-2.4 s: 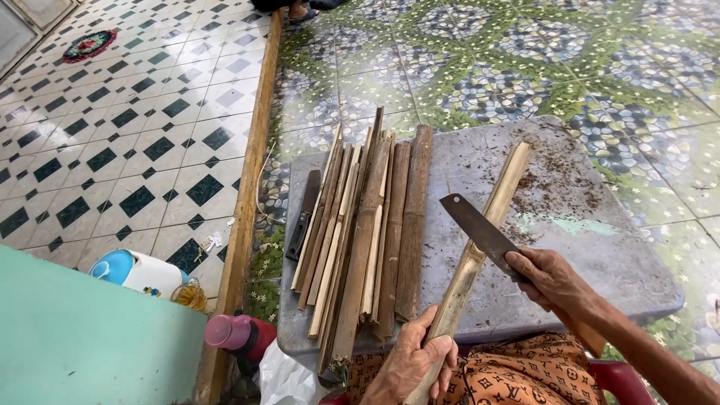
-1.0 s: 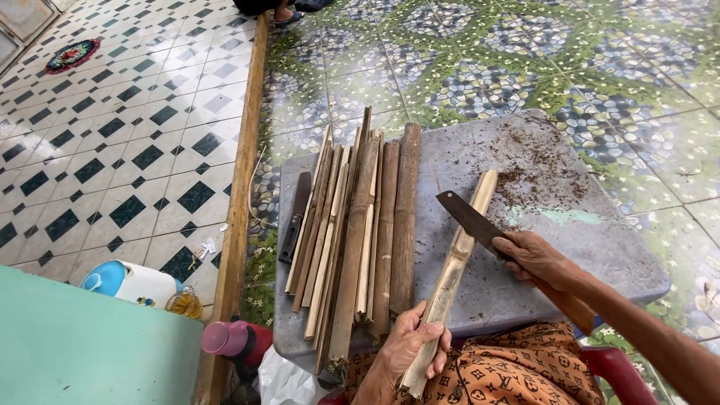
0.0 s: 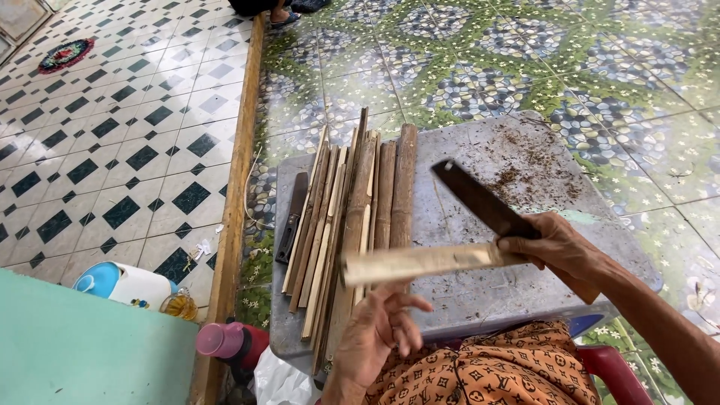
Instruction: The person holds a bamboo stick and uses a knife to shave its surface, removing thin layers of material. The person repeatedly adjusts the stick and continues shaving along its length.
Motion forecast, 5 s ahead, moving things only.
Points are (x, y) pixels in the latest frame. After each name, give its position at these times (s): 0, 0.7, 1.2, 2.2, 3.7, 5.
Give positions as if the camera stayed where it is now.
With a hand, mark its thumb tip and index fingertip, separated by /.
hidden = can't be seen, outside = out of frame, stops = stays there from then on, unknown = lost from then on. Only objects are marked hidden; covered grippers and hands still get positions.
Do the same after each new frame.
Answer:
pale split bamboo stick: (450, 259) (439, 196) (447, 258) (460, 260) (454, 260) (451, 251)
large knife with wooden handle: (512, 227) (500, 212) (498, 255) (480, 282) (479, 251) (482, 245)
left hand: (378, 295)/(415, 277) (435, 289)/(433, 265) (439, 311)/(447, 294) (452, 319)/(457, 297) (446, 312)/(450, 298) (444, 315)/(439, 309)
right hand: (508, 247)/(504, 251) (498, 200)/(482, 199) (498, 271)/(485, 250) (509, 287)/(492, 269) (490, 273)/(476, 256) (498, 263)/(486, 247)

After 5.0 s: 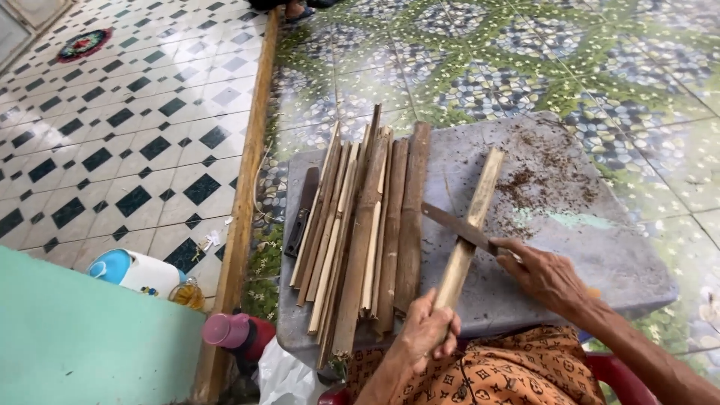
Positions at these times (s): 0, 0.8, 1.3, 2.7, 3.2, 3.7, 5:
large knife with wooden handle: (493, 246) (492, 249) (497, 248) (502, 235) (499, 230) (507, 238) (503, 264)
left hand: (452, 315)/(447, 308) (452, 310)/(454, 299) (447, 309)/(448, 290) (432, 308)/(436, 296) (435, 309)/(439, 295) (442, 307)/(448, 298) (458, 315)/(444, 293)
right hand: (508, 266)/(497, 249) (502, 268)/(492, 245) (509, 264)/(498, 243) (515, 245)/(502, 229) (502, 227)/(499, 239) (503, 236)/(501, 245) (516, 285)/(502, 262)

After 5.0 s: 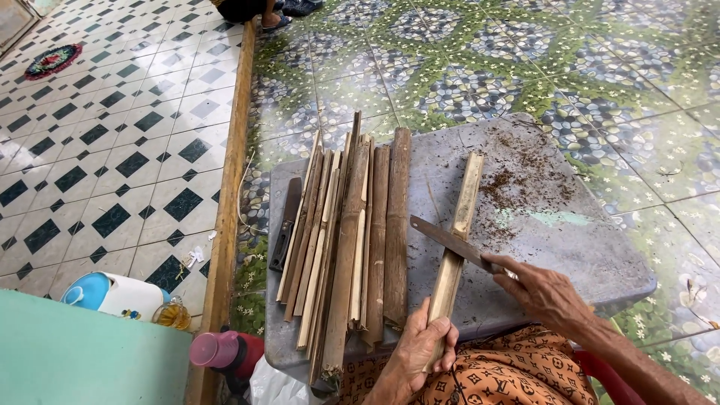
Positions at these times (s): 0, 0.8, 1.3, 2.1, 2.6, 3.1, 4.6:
large knife with wooden handle: (489, 263) (479, 274) (487, 263) (481, 261) (482, 254) (482, 251) (474, 274)
left hand: (448, 318)/(433, 296) (450, 311)/(436, 292) (451, 314)/(445, 297) (447, 316)/(448, 303) (447, 314)/(446, 299) (446, 315)/(440, 301) (451, 313)/(449, 303)
right hand: (503, 283)/(488, 262) (499, 288)/(483, 268) (501, 282)/(485, 260) (496, 281)/(481, 256) (499, 275)/(483, 252) (499, 269)/(485, 247) (497, 286)/(480, 260)

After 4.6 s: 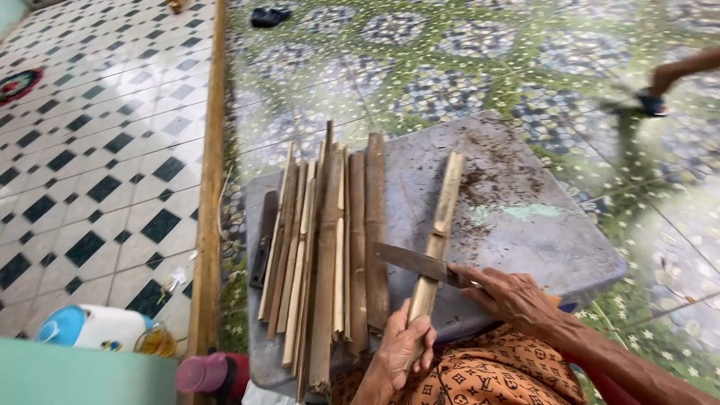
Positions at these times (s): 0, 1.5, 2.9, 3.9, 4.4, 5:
pale split bamboo stick: (433, 259) (438, 262) (428, 255) (429, 255) (430, 251) (412, 230)
large knife with wooden handle: (452, 273) (481, 240) (475, 220) (471, 190) (464, 181) (492, 201)
left hand: (431, 316)/(430, 305) (431, 317)/(434, 308) (422, 319)/(414, 299) (425, 319)/(423, 304) (425, 320)/(416, 303) (404, 313)/(391, 288)
right hand: (475, 284)/(457, 259) (492, 264)/(474, 246) (485, 235)/(475, 217) (474, 199)/(472, 185) (465, 193)/(464, 179) (494, 214)/(490, 194)

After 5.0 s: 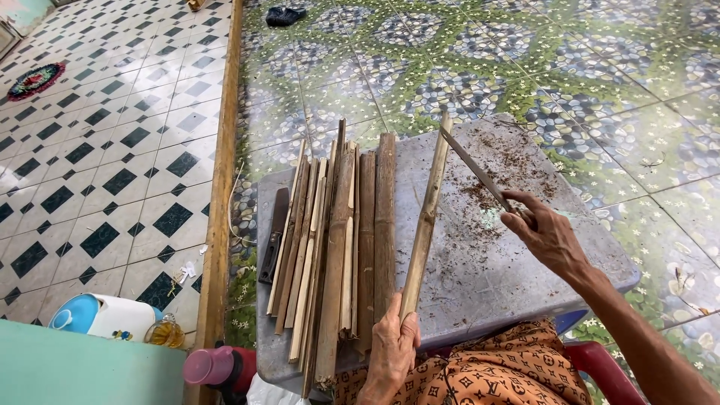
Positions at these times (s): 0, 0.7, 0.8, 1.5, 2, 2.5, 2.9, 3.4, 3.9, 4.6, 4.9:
pale split bamboo stick: (424, 231) (426, 234) (425, 235) (507, 268) (499, 207) (476, 177) (480, 191) (470, 229) (465, 254) (413, 207) (414, 211)
large knife with wooden handle: (506, 204) (527, 214) (520, 226) (613, 186) (579, 211) (529, 229) (559, 226) (555, 240) (529, 188) (537, 225) (513, 251)
left hand: (414, 313)/(400, 287) (415, 315)/(402, 288) (418, 315)/(417, 297) (448, 348)/(449, 316) (456, 311)/(464, 313) (492, 295)/(472, 264) (455, 250)/(438, 218) (385, 218)/(388, 196) (399, 303)/(400, 285) (382, 297)/(383, 277) (378, 298)/(372, 276)
right hand: (509, 217)/(505, 196) (526, 232)/(527, 206) (524, 237)/(517, 215) (573, 197)/(578, 215) (545, 234)/(526, 223) (496, 256)/(495, 230) (534, 252)/(526, 236) (551, 264)/(540, 256) (539, 206)/(531, 201) (544, 229)/(538, 232) (516, 253)/(511, 251)

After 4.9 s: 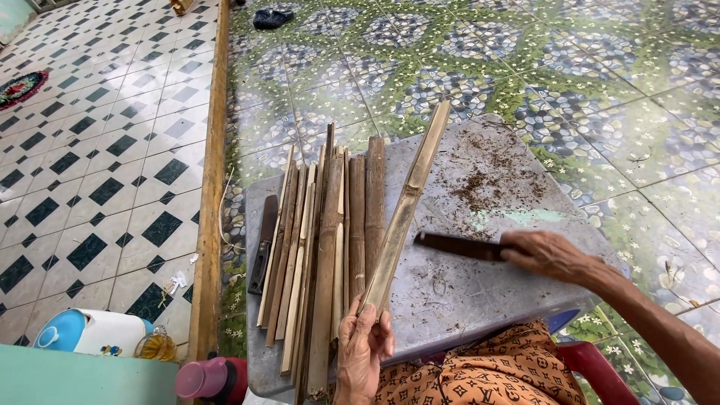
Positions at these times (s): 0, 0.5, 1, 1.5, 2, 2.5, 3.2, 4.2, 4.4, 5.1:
pale split bamboo stick: (403, 217) (407, 213) (409, 235) (426, 242) (442, 233) (442, 234) (440, 234) (446, 236) stops
large knife with wooden handle: (504, 252) (514, 250) (528, 215) (515, 190) (481, 217) (472, 236) (472, 211) (478, 220) stops
left hand: (368, 307)/(362, 284) (375, 307)/(375, 283) (390, 311)/(396, 301) (403, 314)/(408, 298) (426, 312)/(409, 294) (426, 313)/(410, 295) (426, 313)/(415, 294) (431, 317)/(426, 298) (431, 317)/(433, 299) (423, 309)/(431, 298)
right hand: (507, 254)/(502, 253) (516, 249)/(512, 241) (532, 213)/(533, 218) (518, 190)/(518, 191) (479, 213)/(487, 231) (470, 234)/(477, 247) (468, 207)/(480, 221) (474, 215)/(486, 232) (476, 217)/(487, 235) (479, 220)/(484, 233)

